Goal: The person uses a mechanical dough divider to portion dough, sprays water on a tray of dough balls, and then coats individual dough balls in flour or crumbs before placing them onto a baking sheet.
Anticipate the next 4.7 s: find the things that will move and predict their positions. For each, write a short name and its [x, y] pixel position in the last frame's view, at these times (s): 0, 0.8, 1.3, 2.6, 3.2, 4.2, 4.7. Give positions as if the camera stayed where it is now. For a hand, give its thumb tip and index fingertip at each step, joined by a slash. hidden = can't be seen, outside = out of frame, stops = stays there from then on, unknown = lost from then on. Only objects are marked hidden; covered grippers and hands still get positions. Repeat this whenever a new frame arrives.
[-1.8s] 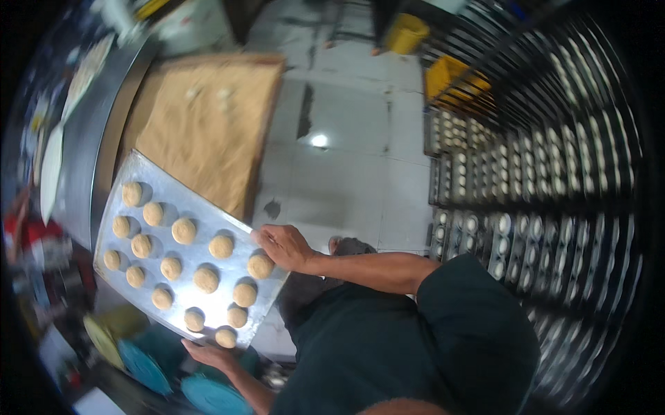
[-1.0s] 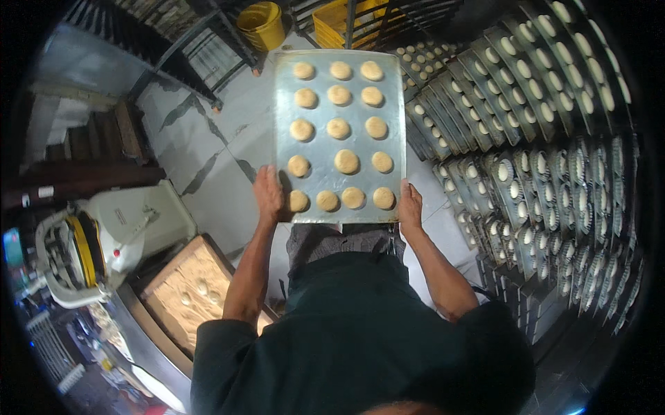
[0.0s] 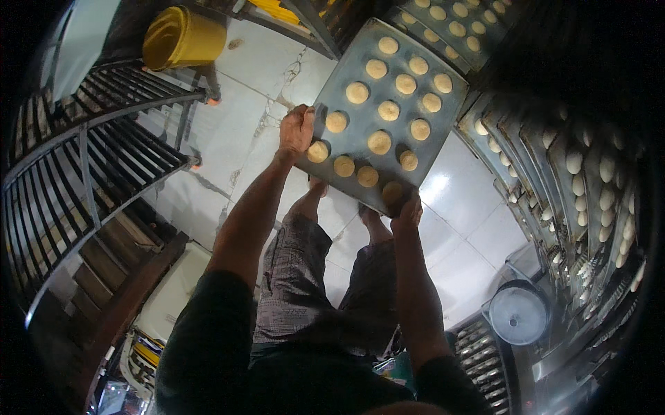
metal baking sheet with coated dough balls: [382, 114] [407, 76] [422, 49] hidden hidden hidden hidden
clear spray bottle with blue nozzle: hidden hidden hidden hidden [195, 402] [205, 394] [203, 396]
left hand: [308, 109]/[307, 114] [354, 113]/[354, 110] [391, 71]/[394, 72] [222, 298]/[212, 291] [211, 347]/[213, 349] [224, 386]/[226, 387] [229, 385]/[231, 386]
right hand: [404, 196]/[409, 182] [429, 141]/[422, 139] [442, 211]/[436, 211] [107, 205]/[129, 177] [137, 275]/[137, 268] [205, 397]/[199, 394] [202, 399]/[200, 396]

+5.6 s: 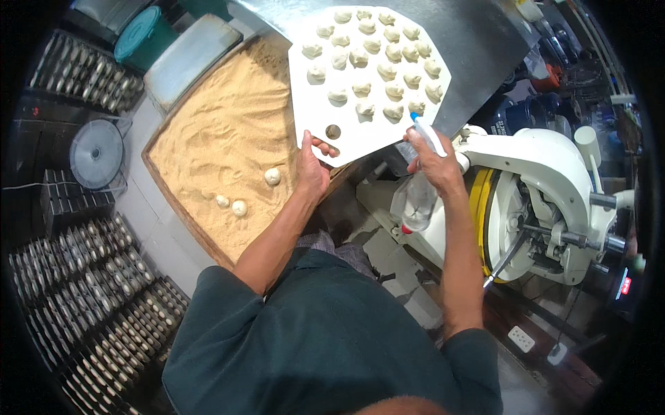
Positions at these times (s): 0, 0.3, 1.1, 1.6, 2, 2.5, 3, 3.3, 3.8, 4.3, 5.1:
white octagonal divider plate with dough balls: [366, 75] [346, 80] [350, 108] [356, 112] [357, 196] [404, 271] [447, 242] [444, 246] [445, 244] [436, 236] [451, 260]
clear spray bottle with blue nozzle: [421, 187] [452, 150] [471, 72] stops
left hand: [301, 130]/[314, 142] [263, 132]/[279, 138] [309, 188]/[319, 196] [279, 130]/[301, 133] [279, 170]/[303, 163] [365, 230]/[374, 229] [437, 199]/[432, 198] [452, 192]/[442, 196] [449, 193]/[440, 194] [433, 191]/[425, 184] [568, 211]/[580, 183]
right hand: [410, 131]/[408, 135] [441, 82]/[437, 93] [481, 83]/[481, 91] [390, 199]/[375, 193] [408, 284]/[396, 279] [402, 348]/[395, 340] [442, 293]/[438, 283] [458, 277]/[451, 269] [458, 272]/[452, 268] [448, 276]/[443, 266] unknown

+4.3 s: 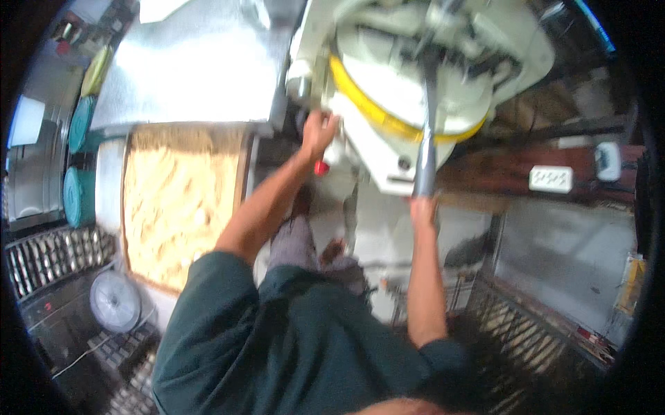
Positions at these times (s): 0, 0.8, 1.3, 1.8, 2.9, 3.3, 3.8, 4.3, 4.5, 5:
white octagonal divider plate with dough balls: [384, 154] [401, 164] stops
long chrome press lever: hidden hidden hidden hidden [507, 191] [509, 182] [508, 194] [547, 225] [560, 247] [564, 238]
short grey divider lever: [428, 140] [428, 140] [428, 140] [428, 140] [443, 127] [440, 136] stops
lever with red ball knob: [321, 167] [321, 167] [321, 167] [321, 167] [321, 167] [321, 167] [320, 166] [287, 169] stops
left hand: [336, 118]/[329, 118] outside outside outside [467, 209]/[468, 202] [385, 167]/[380, 157] [315, 176]/[316, 170] [292, 178]/[290, 169] stops

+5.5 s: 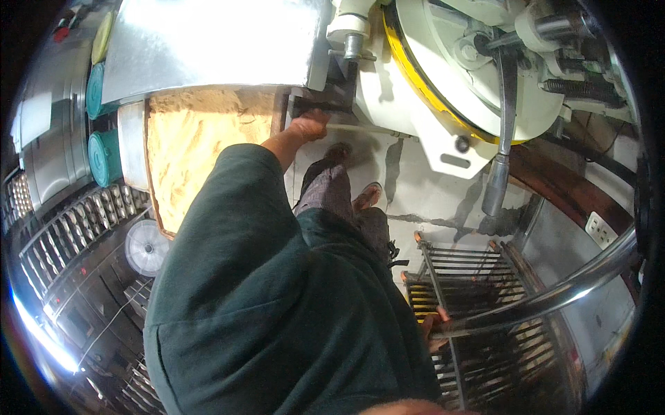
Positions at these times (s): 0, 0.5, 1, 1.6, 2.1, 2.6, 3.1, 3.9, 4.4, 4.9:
long chrome press lever: [587, 280] [580, 285] [592, 260] [611, 231] [596, 254] [580, 287] [567, 301] [578, 272] [585, 216] [582, 267]
lever with red ball knob: [317, 124] [318, 122] [319, 126] [325, 122] [321, 121] [317, 123] [315, 120] [320, 119] [336, 113] [350, 124]
left hand: [322, 130]/[325, 121] [325, 131]/[325, 118] [327, 129]/[328, 120] [330, 125]/[332, 119] [325, 124]/[329, 118] [323, 128]/[329, 115] [322, 129]/[325, 114] [336, 129]/[328, 110] [348, 108]/[336, 106] [385, 122]/[379, 107]
right hand: [436, 320]/[438, 318] [430, 317]/[437, 314] [434, 297]/[441, 293] [443, 271]/[451, 267] [446, 283]/[455, 276] [435, 310]/[445, 303] [422, 320]/[435, 312] [424, 320]/[433, 309] [416, 308]/[428, 313] [434, 366]/[432, 357]

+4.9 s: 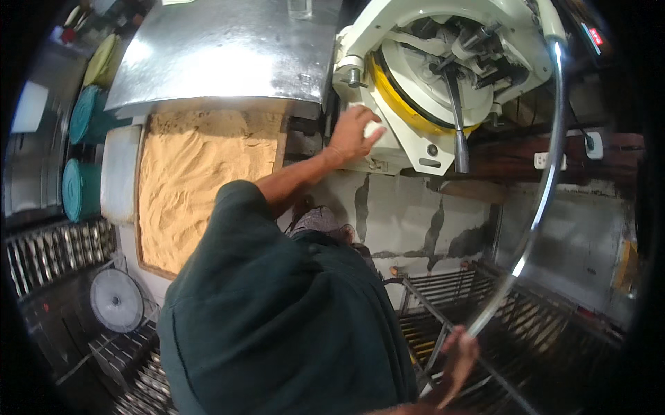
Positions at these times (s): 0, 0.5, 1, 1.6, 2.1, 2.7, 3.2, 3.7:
white octagonal divider plate with dough balls: [424, 143] [424, 143] [424, 143] [424, 143] [422, 145] [373, 190] [243, 135] [212, 90]
clear spray bottle with blue nozzle: [300, 8] [300, 8] [300, 8] [300, 8] [300, 8] [300, 8] [300, 8] outside
lever with red ball knob: [343, 149] [367, 152] stops
left hand: [381, 130]/[376, 120] [339, 86]/[332, 77] [332, 84]/[326, 78] [339, 82]/[327, 72] [350, 122]/[358, 130] [291, 221]/[311, 211] [189, 171]/[203, 152] [243, 158]/[243, 153]
right hand: [465, 335]/[458, 331] [578, 269]/[578, 262] [549, 91]/[550, 92] [461, 193]/[451, 194] [446, 205]/[436, 205] [462, 232]/[448, 231] [356, 155]/[351, 161] outside

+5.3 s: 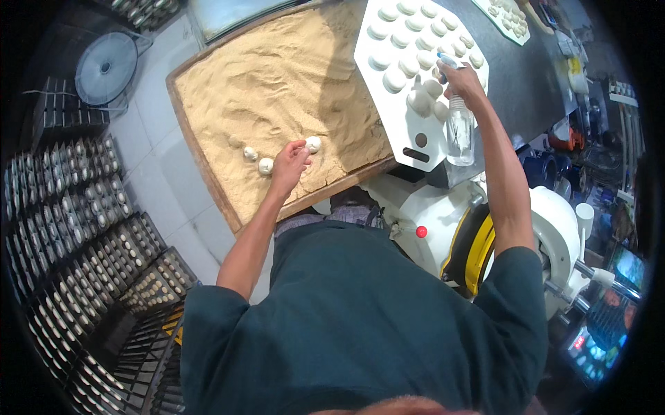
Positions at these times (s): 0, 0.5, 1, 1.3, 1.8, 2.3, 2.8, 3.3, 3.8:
clear spray bottle with blue nozzle: [458, 122] [487, 106] [469, 78] [455, 74] [450, 121] [471, 189] [484, 161] [502, 144] [512, 129]
left hand: [306, 149]/[305, 143] [292, 152]/[290, 147] [293, 156]/[290, 152] [287, 159]/[285, 154] [277, 162]/[275, 157] [278, 157]/[278, 151] [309, 151]/[310, 145] [349, 143]/[348, 138] [380, 130]/[380, 129]
right hand: [439, 64]/[445, 75] [476, 56]/[479, 69] [446, 28]/[452, 40] [421, 21]/[430, 35] [406, 63]/[416, 69] [463, 129]/[464, 137] [485, 105]/[485, 116] [486, 88]/[491, 95] [503, 77]/[505, 82]

